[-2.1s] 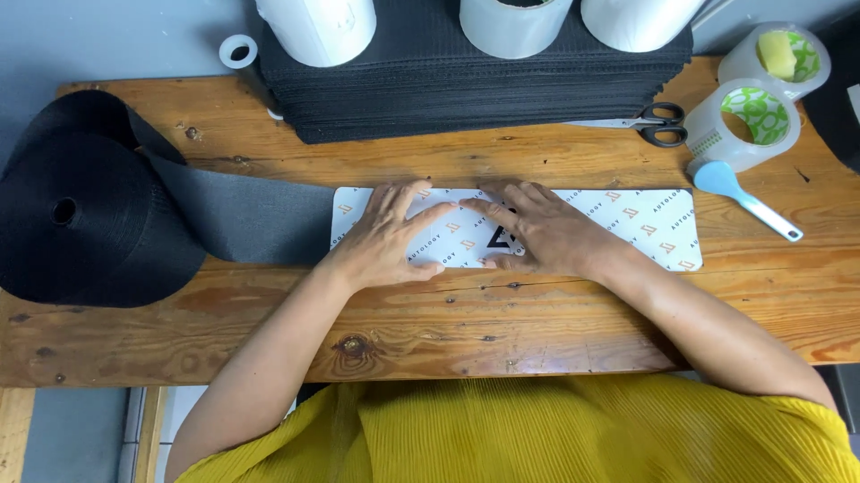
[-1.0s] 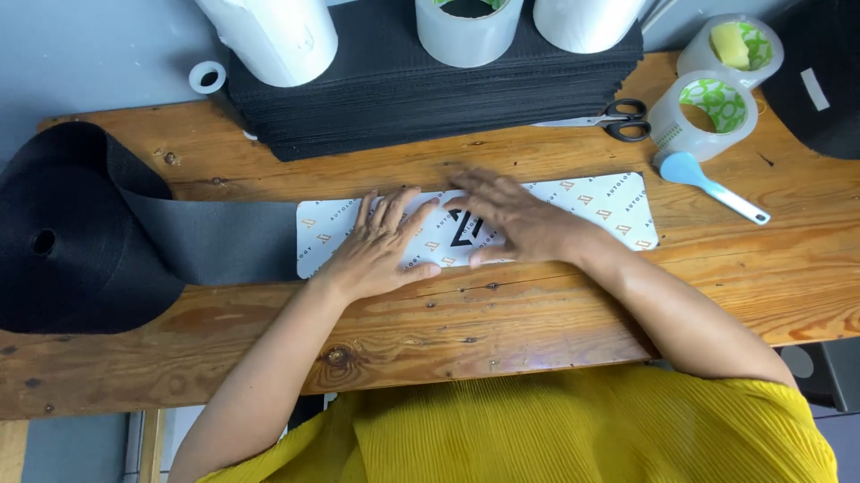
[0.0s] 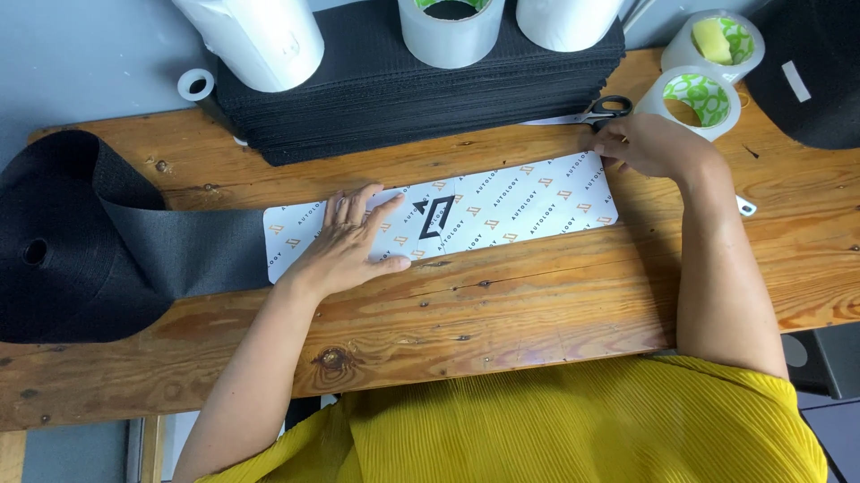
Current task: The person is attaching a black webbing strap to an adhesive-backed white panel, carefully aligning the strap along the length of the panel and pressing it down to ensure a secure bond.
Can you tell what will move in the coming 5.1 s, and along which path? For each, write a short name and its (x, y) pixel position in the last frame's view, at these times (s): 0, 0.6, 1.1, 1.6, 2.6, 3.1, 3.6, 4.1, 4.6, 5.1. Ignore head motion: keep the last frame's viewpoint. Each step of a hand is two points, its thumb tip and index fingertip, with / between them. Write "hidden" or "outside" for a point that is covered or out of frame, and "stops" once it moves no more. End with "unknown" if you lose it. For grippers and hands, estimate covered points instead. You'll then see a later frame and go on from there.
right hand: (599, 143)/(598, 155) (609, 146)/(597, 146) (592, 157)/(594, 167) (591, 159)/(596, 167) (598, 159)/(598, 166) (598, 161)/(598, 167) (606, 147)/(600, 162) (604, 151)/(603, 166) stops

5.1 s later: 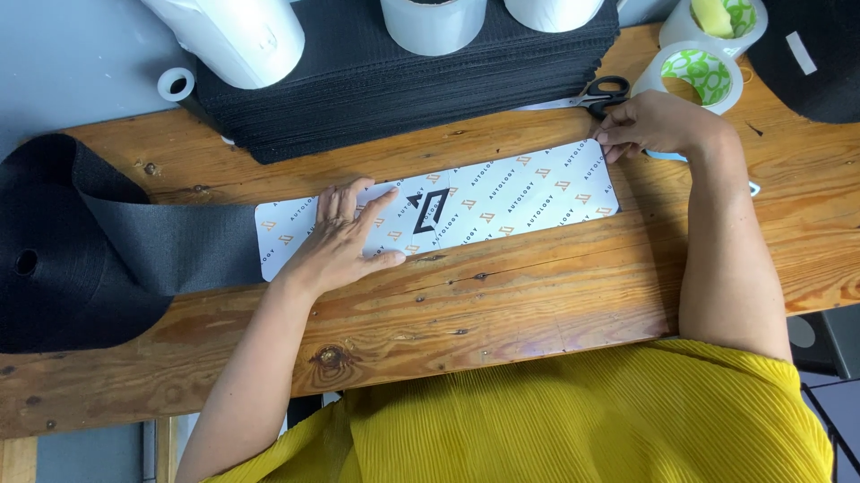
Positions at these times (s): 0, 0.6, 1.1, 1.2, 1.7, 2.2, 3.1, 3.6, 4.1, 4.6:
right hand: (597, 138)/(599, 150) (599, 137)/(598, 148) (594, 147)/(595, 150) (594, 148)/(600, 154) (615, 129)/(620, 129) (594, 151)/(600, 145) (600, 191)/(586, 140) (605, 185)/(590, 157) (588, 227)/(544, 168) (589, 230)/(542, 168)

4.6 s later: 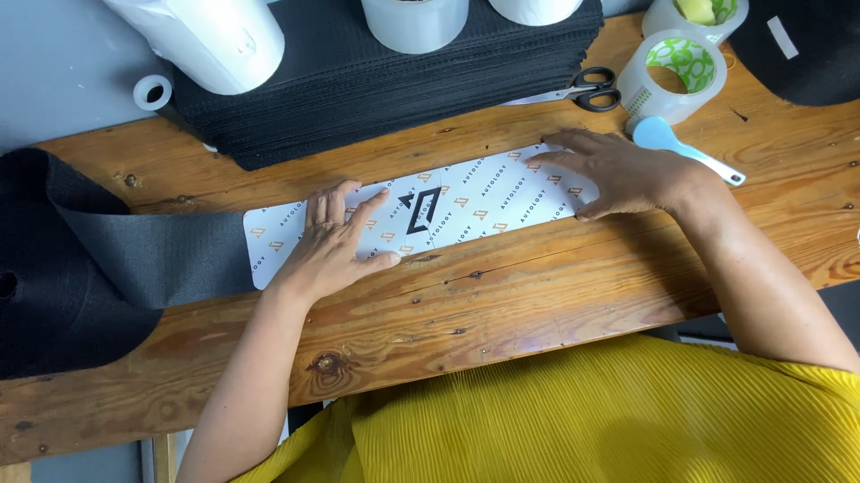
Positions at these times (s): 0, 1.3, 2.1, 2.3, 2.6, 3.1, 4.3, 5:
white printed adhesive panel: (430, 209) (431, 209) (430, 208) (430, 208) (433, 205) (444, 206) (467, 197) (472, 195)
left hand: (395, 261)/(383, 195) (394, 256)/(385, 193) (393, 256)/(384, 194) (395, 257)/(385, 192) (400, 256)/(388, 191) (419, 260)/(404, 194) (443, 246)/(423, 183) (318, 221)/(302, 164)
right hand: (581, 221)/(532, 161) (593, 215)/(536, 151) (585, 131)/(571, 122) (583, 135)/(572, 129) (582, 129)/(577, 112) (452, 209)/(432, 186) (442, 212)/(435, 186) (442, 212)/(443, 190)

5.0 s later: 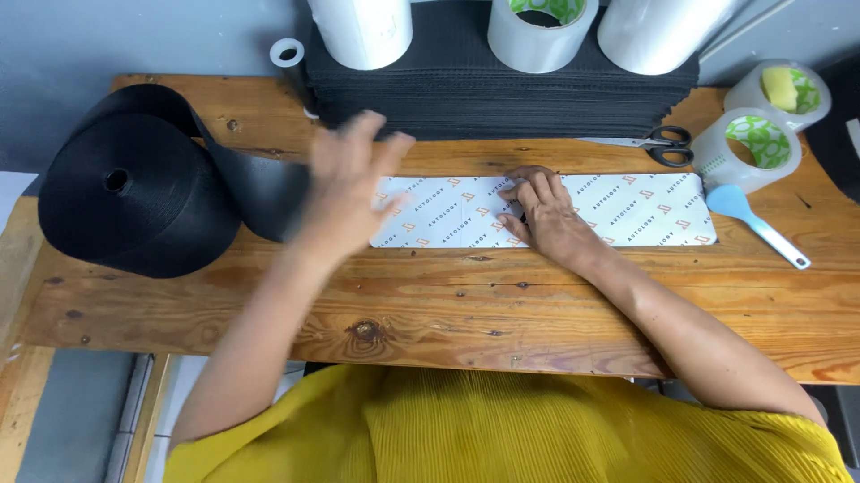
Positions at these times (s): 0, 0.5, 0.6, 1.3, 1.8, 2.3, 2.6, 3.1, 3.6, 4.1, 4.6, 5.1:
white printed adhesive panel: (535, 211) (540, 211) (540, 211) (543, 213) (545, 216) (543, 214) (549, 220) (555, 228) (556, 223) (563, 219) stops
clear tape roll with green core: (747, 149) (747, 149) (747, 149) (747, 149) (747, 149) (747, 149) (747, 149) (747, 149) (747, 149) (745, 144) (793, 122) (762, 154)
left hand: (401, 195)/(409, 138) (203, 214)/(180, 160) (200, 216)/(179, 159) (341, 189)/(336, 182) (330, 190)/(340, 184) (392, 203)/(395, 188) (398, 210)/(404, 193) (409, 212)/(419, 192) (509, 253)/(521, 222) (512, 250)/(530, 217) stops
right hand: (503, 220)/(509, 199) (503, 220)/(505, 195) (503, 219)/(505, 195) (511, 224)/(515, 205) (512, 224)/(516, 204) (512, 224)/(517, 204) (518, 228)/(522, 207) (520, 233)/(526, 213) (521, 232)/(526, 211) (774, 180)/(765, 141) (823, 153)/(832, 134) (790, 187)/(800, 171)

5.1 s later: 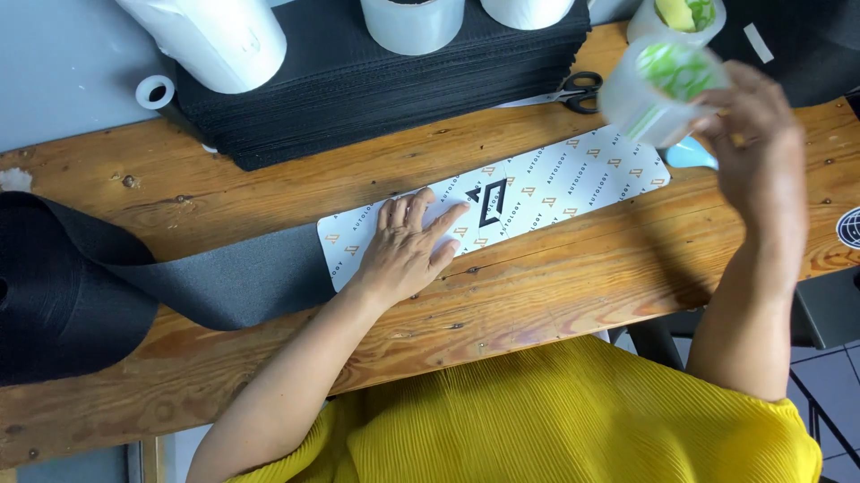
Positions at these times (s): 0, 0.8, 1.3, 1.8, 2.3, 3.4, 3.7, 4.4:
white printed adhesive panel: (497, 203) (494, 204) (493, 204) (496, 205) (500, 207) (504, 223) stops
clear tape roll with green core: (661, 90) (508, 137) (438, 147) (426, 156) stops
light blue brush: (708, 158) (708, 158) (708, 158) (708, 158) (738, 153) (758, 175) stops
left hand: (453, 243)/(462, 205) (450, 248)/(461, 209) (450, 247)/(462, 209) (453, 244)/(464, 204) (455, 247)/(467, 207) (466, 274)/(472, 222) stops
right hand: (694, 117)/(698, 99) (533, 158)/(525, 144) (470, 171)/(458, 156) (560, 137)/(545, 114) (727, 113)/(732, 87) (638, 230)/(613, 163) (639, 229)/(614, 164) (667, 192)/(678, 189)

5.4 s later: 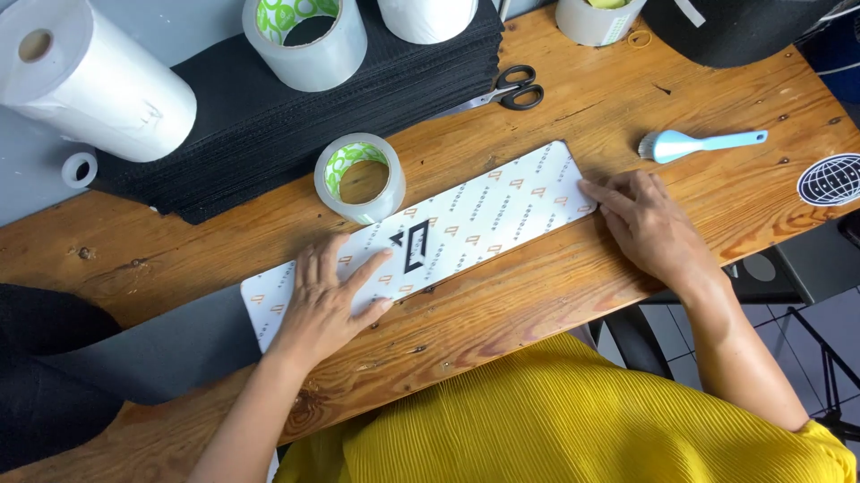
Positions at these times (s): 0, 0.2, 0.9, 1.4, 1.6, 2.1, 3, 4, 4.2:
white printed adhesive panel: (421, 244) (395, 260) (353, 278) (350, 279) (348, 278) (407, 254) (450, 229) (459, 208) (458, 207)
clear tape roll with green core: (360, 178) (360, 178) (360, 178) (360, 178) (360, 178) (360, 178) (360, 178) (537, 159) (554, 153)
left hand: (387, 302)/(388, 249) (356, 318)/(360, 264) (310, 339)/(314, 286) (309, 338)/(314, 285) (310, 337)/(313, 286) (375, 311)/(373, 257) (425, 283)/(424, 232) (436, 260)/(432, 210) (436, 259)/(433, 209)
right hand: (604, 213)/(585, 184) (590, 239)/(570, 221) (558, 244)/(534, 238) (548, 233)/(534, 234) (518, 233)/(520, 228) (575, 204)/(568, 181) (468, 189)/(454, 159) (553, 200)/(558, 179) (566, 197)/(579, 176)

